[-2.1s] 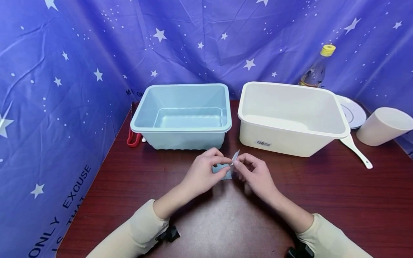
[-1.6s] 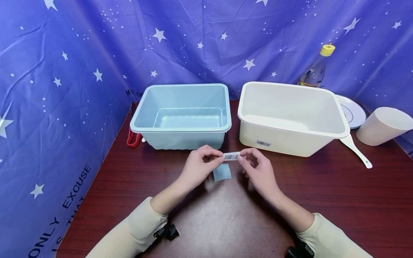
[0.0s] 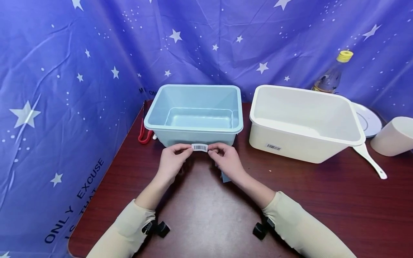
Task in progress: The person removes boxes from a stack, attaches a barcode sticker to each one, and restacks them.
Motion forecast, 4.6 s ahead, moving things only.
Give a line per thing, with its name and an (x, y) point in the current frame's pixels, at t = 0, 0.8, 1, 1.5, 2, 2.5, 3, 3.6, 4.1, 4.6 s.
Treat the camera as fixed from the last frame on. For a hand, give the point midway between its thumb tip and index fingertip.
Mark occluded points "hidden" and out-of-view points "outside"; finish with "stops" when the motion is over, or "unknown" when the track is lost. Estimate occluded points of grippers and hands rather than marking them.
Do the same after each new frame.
barcode sticker: (200, 148) (183, 144) stops
left hand: (195, 149) (178, 146) stops
right hand: (211, 151) (193, 150) (192, 150) (192, 150) (193, 151) (193, 154) (190, 153) (187, 153) (187, 152) (192, 152)

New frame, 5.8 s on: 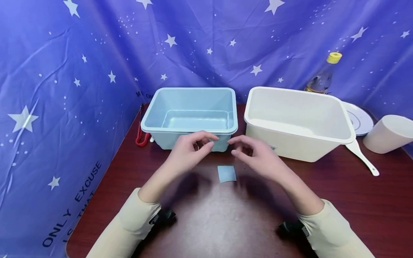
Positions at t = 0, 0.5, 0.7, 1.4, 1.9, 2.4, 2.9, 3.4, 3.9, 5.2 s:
white plastic box: (297, 123) (297, 123) (297, 123) (297, 123) (297, 123) (297, 123) (297, 123) (297, 123) (297, 123) (309, 106)
left hand: (218, 143) (226, 138) (222, 136) (222, 132) (224, 132) (231, 130) (253, 122) unknown
right hand: (232, 149) (248, 138) (253, 134) (253, 130) unknown

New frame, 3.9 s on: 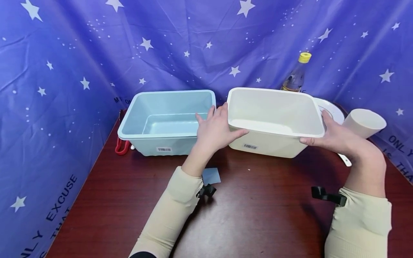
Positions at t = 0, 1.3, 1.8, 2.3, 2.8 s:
white plastic box: (274, 121) (283, 105) (281, 95) (273, 86) (251, 85)
left hand: (240, 115) (242, 98) (228, 90) (215, 83) (198, 82)
right hand: (316, 121) (322, 117) (321, 98) (319, 90) (304, 88)

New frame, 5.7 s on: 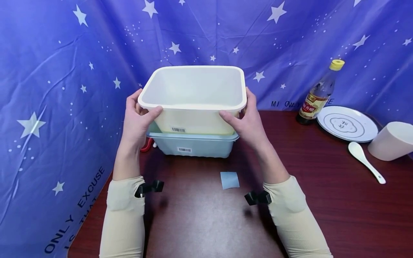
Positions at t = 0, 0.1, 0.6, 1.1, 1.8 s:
white plastic box: (194, 99) (194, 100) (194, 106) (194, 109) (194, 111)
left hand: (153, 98) (154, 100) (158, 110) (160, 115) (162, 118)
right hand: (235, 97) (234, 100) (231, 109) (232, 117) (232, 118)

